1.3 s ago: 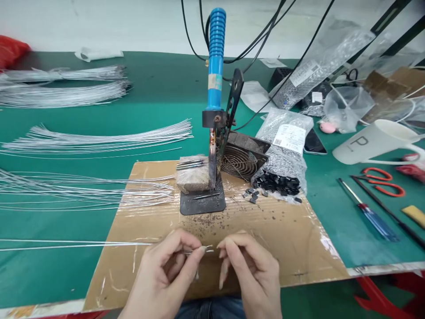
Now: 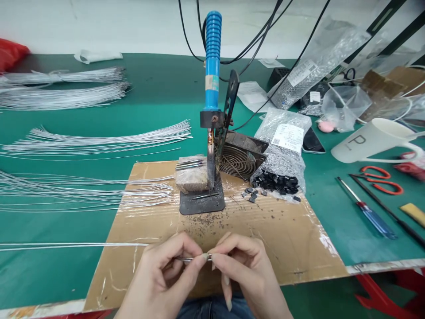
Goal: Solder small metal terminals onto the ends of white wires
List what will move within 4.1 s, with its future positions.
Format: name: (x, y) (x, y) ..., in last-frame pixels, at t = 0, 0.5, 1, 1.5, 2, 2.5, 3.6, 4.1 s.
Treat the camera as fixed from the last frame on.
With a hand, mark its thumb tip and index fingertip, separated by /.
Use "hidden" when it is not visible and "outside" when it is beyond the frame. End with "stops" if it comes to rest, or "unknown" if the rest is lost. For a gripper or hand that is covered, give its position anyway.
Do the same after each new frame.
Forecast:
pair of thin white wires: (103, 245) (101, 244) (101, 248) (101, 250) (101, 251) (102, 252) (101, 257) (103, 256)
left hand: (206, 253)/(200, 273) (204, 249)/(202, 266) (204, 250)/(201, 264) (205, 249)/(203, 263) (205, 249)/(202, 261) (205, 249)/(202, 261) (209, 242)/(200, 259) (208, 245)/(202, 260)
right hand: (213, 256)/(213, 265) (216, 248)/(210, 259) (217, 246)/(212, 257) (218, 246)/(212, 255) (216, 244)/(211, 255) (217, 243)/(211, 255) (223, 236)/(210, 238) (216, 240)/(208, 252)

